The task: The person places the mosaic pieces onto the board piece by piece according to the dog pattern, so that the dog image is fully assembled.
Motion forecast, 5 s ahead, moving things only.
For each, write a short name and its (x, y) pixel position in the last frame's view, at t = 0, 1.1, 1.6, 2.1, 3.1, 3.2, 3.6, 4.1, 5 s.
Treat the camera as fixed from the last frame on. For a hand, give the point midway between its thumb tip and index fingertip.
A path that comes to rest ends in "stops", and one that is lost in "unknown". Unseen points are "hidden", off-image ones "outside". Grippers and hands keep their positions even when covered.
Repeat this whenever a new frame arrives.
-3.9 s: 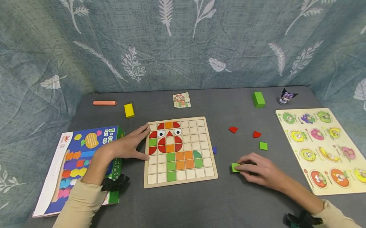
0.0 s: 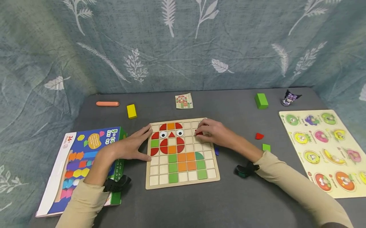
red quarter-circle tile: (198, 134) (186, 134) stops
green square tile: (266, 148) (266, 148) (266, 148) (266, 148) (266, 148) (266, 148) (266, 147) (228, 143) (188, 139)
right hand: (190, 136) (178, 135) (184, 137) (246, 147) (258, 151) (258, 151) (257, 151) (221, 147) (182, 142)

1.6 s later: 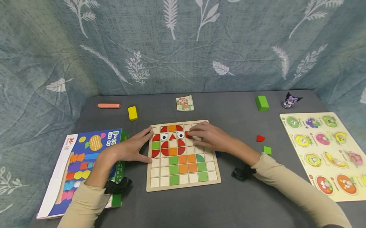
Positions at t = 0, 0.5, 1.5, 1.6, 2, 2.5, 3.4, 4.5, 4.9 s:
green square tile: (268, 150) (268, 150) (267, 150) (267, 150) (267, 150) (229, 145) (189, 141) stops
right hand: (185, 139) (247, 149) (259, 153) (259, 154) (258, 153) (222, 148) (183, 144) (228, 140) (247, 139)

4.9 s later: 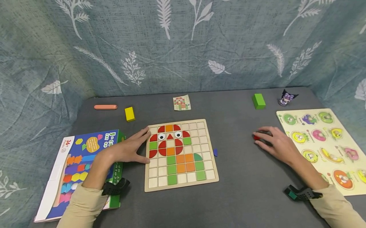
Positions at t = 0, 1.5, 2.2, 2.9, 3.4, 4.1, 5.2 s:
red quarter-circle tile: (257, 137) (186, 151) (188, 149) stops
blue triangle tile: (216, 153) (216, 153) (216, 153) (216, 153) (215, 152) (208, 157) (206, 158)
right hand: (244, 138) (178, 150) (182, 149) (215, 152) (208, 154) (201, 157) (198, 158)

